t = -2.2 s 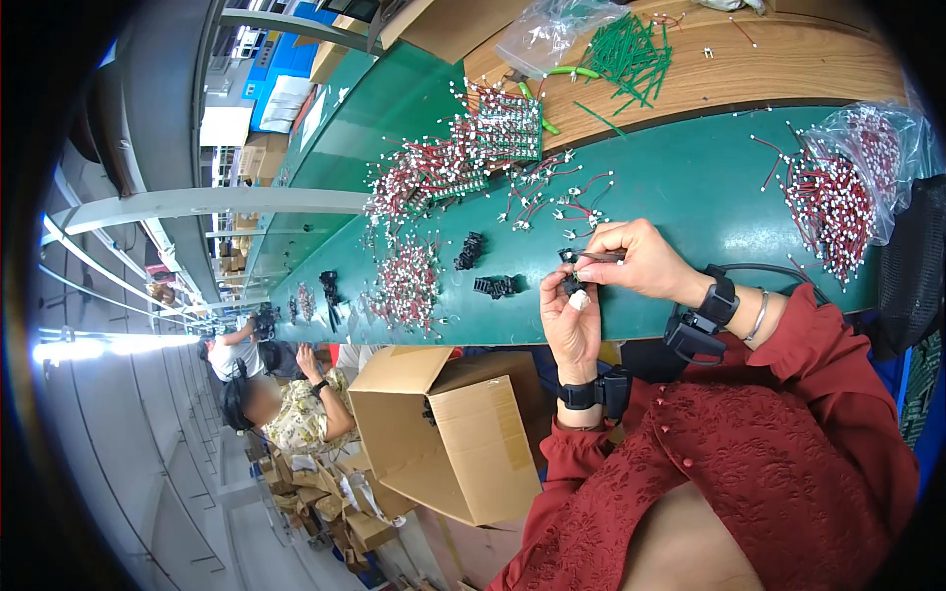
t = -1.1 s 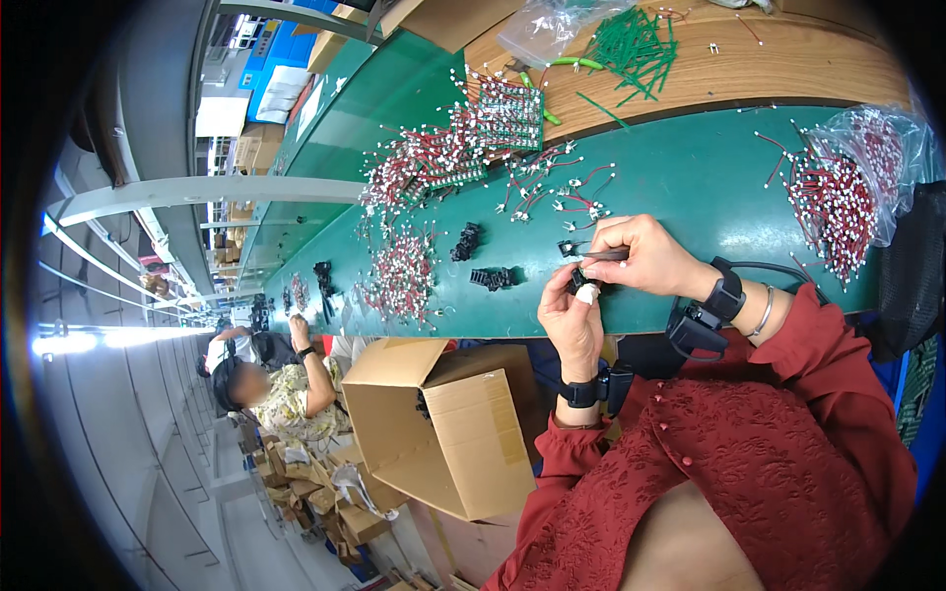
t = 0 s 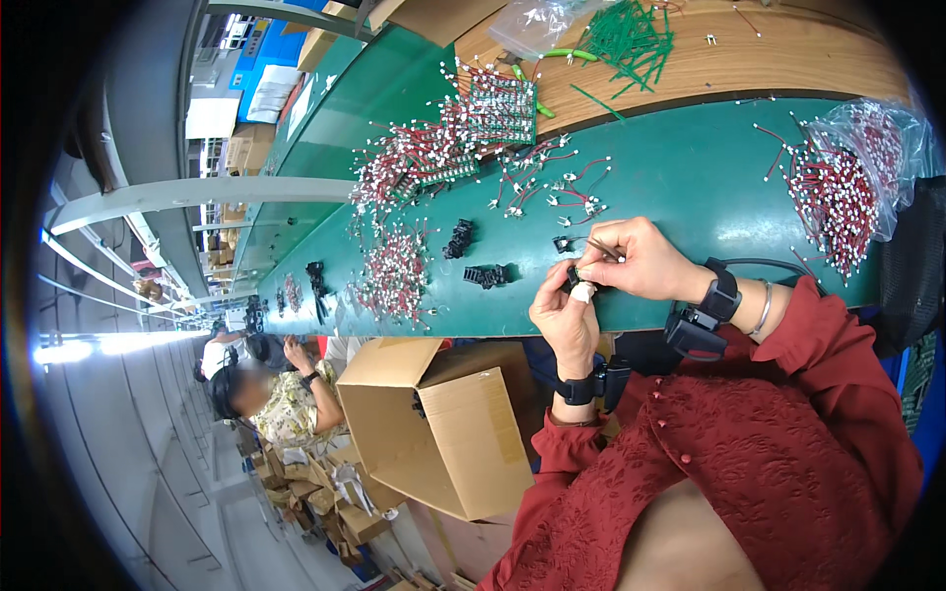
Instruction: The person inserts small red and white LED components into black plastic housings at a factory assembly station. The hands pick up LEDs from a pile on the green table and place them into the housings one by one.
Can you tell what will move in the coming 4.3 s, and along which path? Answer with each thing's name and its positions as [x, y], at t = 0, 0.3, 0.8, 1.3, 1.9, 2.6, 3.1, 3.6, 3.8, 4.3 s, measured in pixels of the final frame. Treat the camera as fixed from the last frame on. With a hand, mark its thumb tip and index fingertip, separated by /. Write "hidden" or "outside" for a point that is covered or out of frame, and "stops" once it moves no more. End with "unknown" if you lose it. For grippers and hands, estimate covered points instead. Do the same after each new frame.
metal tweezers: [605, 250] [607, 234] [608, 243] [620, 232] [586, 238] [587, 251] [590, 261] [587, 265] [586, 253] [587, 266]
black plastic housing: [575, 276] [572, 274] [569, 274] [580, 258] [583, 257] [586, 263] [578, 269] [565, 280] [577, 265] [565, 283]
LED component with red wire: hidden hidden [589, 282] [592, 269] [603, 286] [606, 292] [599, 298] [601, 297] [599, 286] [600, 296]
left hand: [582, 286]/[561, 264] [583, 280]/[560, 253] [554, 266]/[561, 254] [564, 266]/[559, 247] [569, 266]/[567, 251] [573, 270]/[569, 254] [572, 275]/[567, 262] [572, 276]/[569, 263] [570, 271]/[567, 254] [574, 279]/[577, 268]
right hand: [589, 271]/[591, 271] [586, 262]/[587, 266] [589, 254]/[589, 251] [611, 257]/[589, 241] [599, 244]/[587, 224] [613, 249]/[599, 243] [606, 264]/[596, 256] [607, 268]/[597, 259] [609, 261]/[594, 249] [613, 269]/[594, 255]

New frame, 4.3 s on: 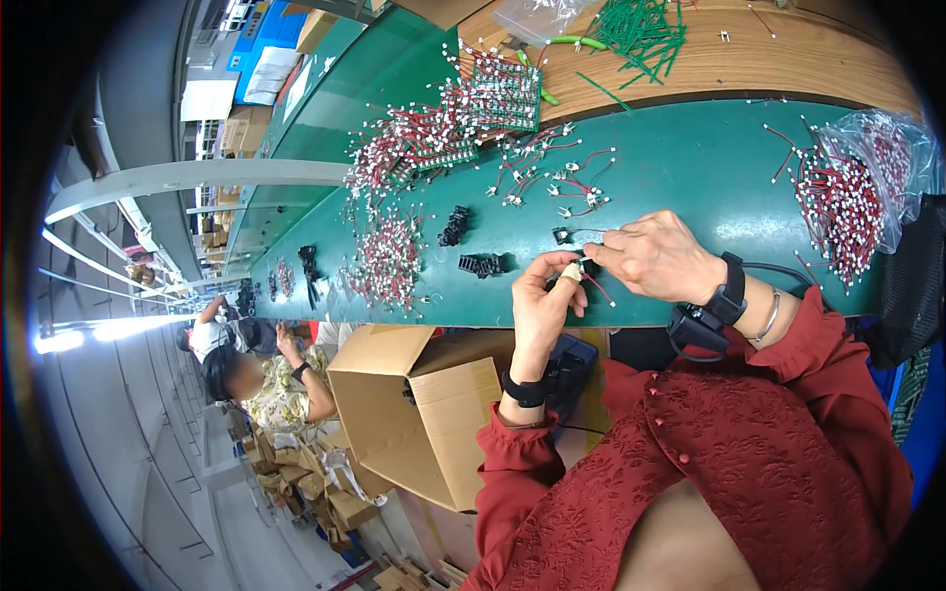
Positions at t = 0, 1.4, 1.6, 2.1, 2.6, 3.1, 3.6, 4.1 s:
metal tweezers: [587, 259] [584, 261] [582, 265] [579, 273] [582, 273] [579, 263] [575, 253] [602, 239]
LED component with red wire: [599, 290] [576, 260] [576, 263] [571, 265] [580, 280] [576, 291] [578, 278] [605, 289]
left hand: [572, 272]/[576, 260] [550, 263]/[556, 252] [550, 265]/[556, 256] [549, 269]/[556, 259] [556, 273]/[558, 262] [559, 280]/[563, 273] [546, 271]/[543, 256] [575, 278]/[572, 260]
right hand: [613, 263]/[594, 248] [601, 264]/[596, 250] [603, 268]/[604, 255] [601, 270]/[606, 261] [609, 274]/[610, 268] [609, 293]/[599, 284] [599, 261]/[597, 249] [589, 265]/[590, 250]

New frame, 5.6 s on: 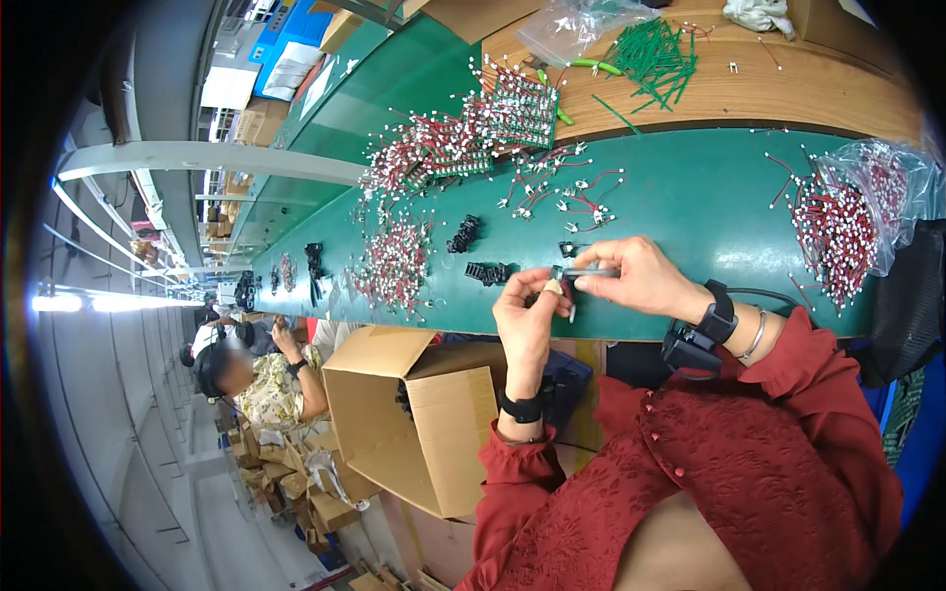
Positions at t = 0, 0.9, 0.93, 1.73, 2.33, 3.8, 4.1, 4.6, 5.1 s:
metal tweezers: [593, 272] [596, 219] [596, 221] [597, 215] [608, 207] [622, 220] [622, 219] [620, 233] [613, 250]
LED component with red wire: [569, 300] [629, 296] stops
black plastic housing: hidden hidden hidden [553, 249] hidden [585, 282] [585, 279] stops
LED component with red wire: hidden hidden hidden [578, 199] [590, 203] [602, 237] [602, 237] [597, 244] [601, 252]
left hand: [553, 285]/[548, 273] [559, 277]/[544, 260] [563, 273]/[545, 254] [569, 241]/[569, 223] [564, 259]/[569, 247] [562, 282]/[582, 253] [573, 290]/[573, 253] [590, 290]/[578, 257] [580, 285]/[573, 253]
right hand: [590, 281]/[582, 263] [614, 228]/[615, 215] [614, 228]/[616, 216] [606, 225]/[610, 214] [614, 209]/[603, 198] [600, 239]/[598, 245] [600, 238]/[599, 243] [596, 250]/[597, 250] [597, 262]/[592, 256]

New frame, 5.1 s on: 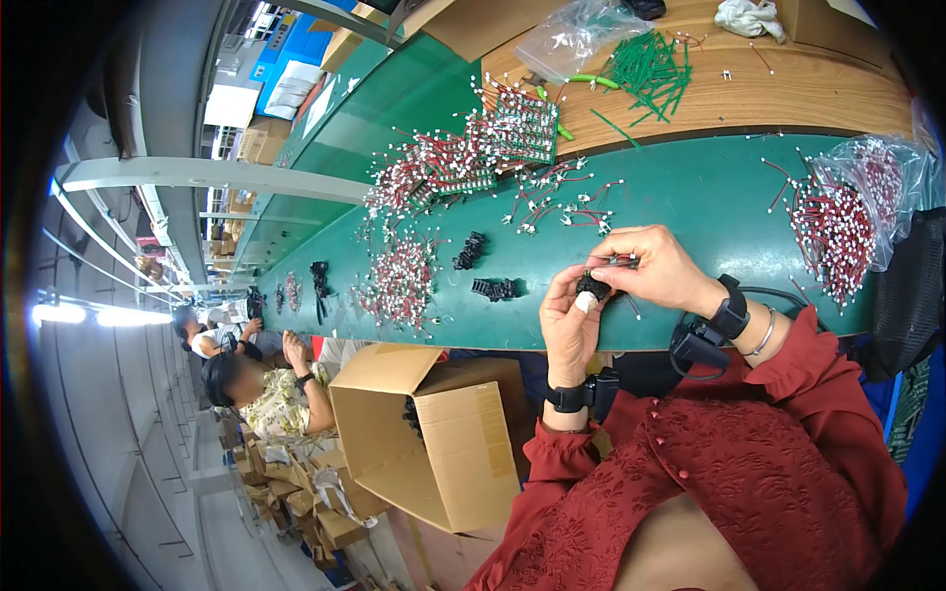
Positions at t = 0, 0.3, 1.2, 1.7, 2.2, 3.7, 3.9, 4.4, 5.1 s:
metal tweezers: [616, 262] [621, 242] [613, 250] [614, 264] [616, 262] [610, 278] [611, 284] [612, 258] [630, 251]
LED component with red wire: [605, 264] [603, 257] [598, 270] [599, 272] [599, 271] [597, 277] [598, 285] [592, 276] [601, 281]
left hand: [585, 298]/[577, 266] [582, 294]/[578, 260] [582, 288]/[586, 277] [571, 289]/[578, 289] [568, 293]/[582, 265] [575, 298]/[581, 268] [577, 298]/[582, 269] [575, 294]/[582, 268] [570, 282]/[574, 270]

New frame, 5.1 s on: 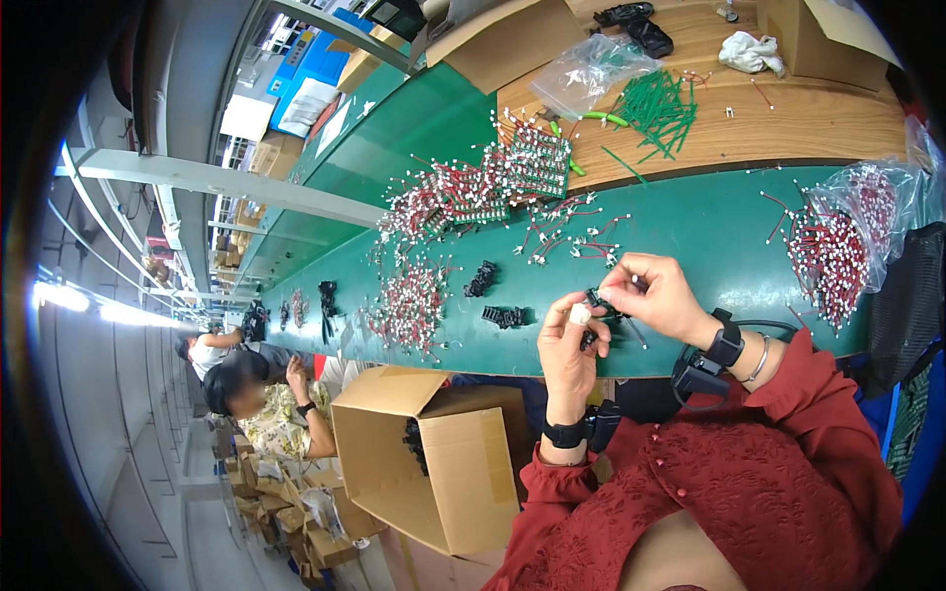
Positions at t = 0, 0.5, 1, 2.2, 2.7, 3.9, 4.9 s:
metal tweezers: [636, 282] [613, 321] [606, 292] [599, 312] hidden [623, 261] [615, 252]
black plastic housing: [596, 300] [596, 315] [558, 314] [586, 322] [577, 331] [601, 297] [601, 297]
LED component with red wire: [608, 310] [591, 313] [577, 315] [611, 337] [612, 343] [614, 314] [614, 314]
left hand: [578, 311]/[581, 300] [580, 310]/[584, 296] [557, 315]/[554, 303] [583, 324]/[583, 315] [587, 330]/[586, 319] [592, 319]/[591, 300] [576, 318]/[581, 306]
right hand: [607, 293]/[610, 291] [608, 325]/[606, 314] [618, 292]/[619, 284] [618, 312]/[616, 308] [613, 320]/[613, 321] [632, 264]/[639, 265] [624, 263]/[627, 250]

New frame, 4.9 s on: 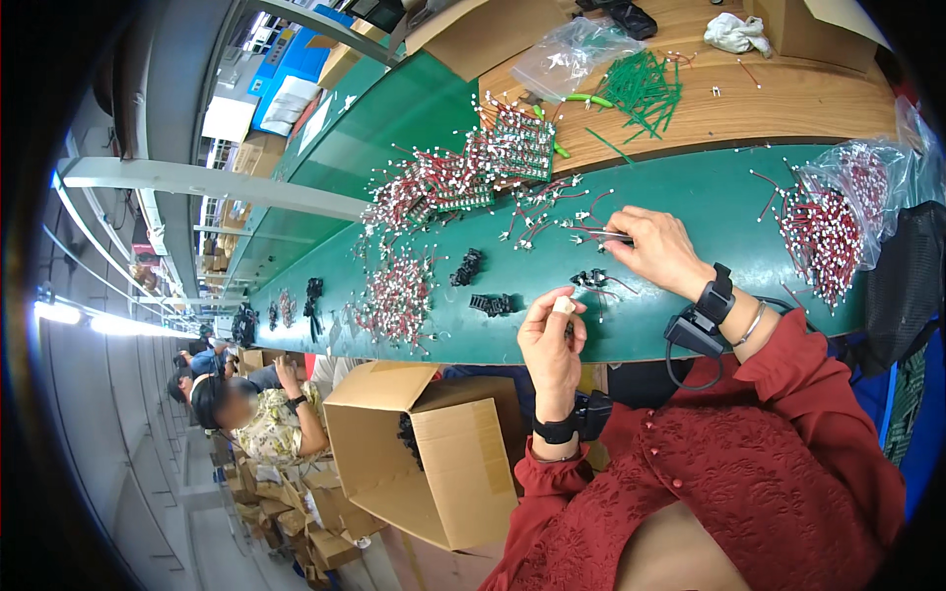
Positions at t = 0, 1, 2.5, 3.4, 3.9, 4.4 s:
metal tweezers: [603, 235] [619, 239] [627, 248] [624, 253] [625, 248] [633, 266]
black plastic housing: [569, 325] [577, 300] [585, 312] [573, 304] [584, 302] [580, 316]
LED component with red wire: [585, 233] [599, 250] [601, 269] [602, 268] [605, 264] [603, 283]
left hand: [566, 302]/[571, 290] [595, 285]/[593, 259] [569, 315]/[576, 281] [552, 309]/[572, 286] [567, 311]/[573, 276] [549, 317]/[578, 293]
right hand: [613, 246]/[615, 232] [601, 251]/[599, 254] [603, 269]/[605, 270] [602, 275]/[603, 274] [602, 268]/[602, 272] [603, 291]/[601, 285]

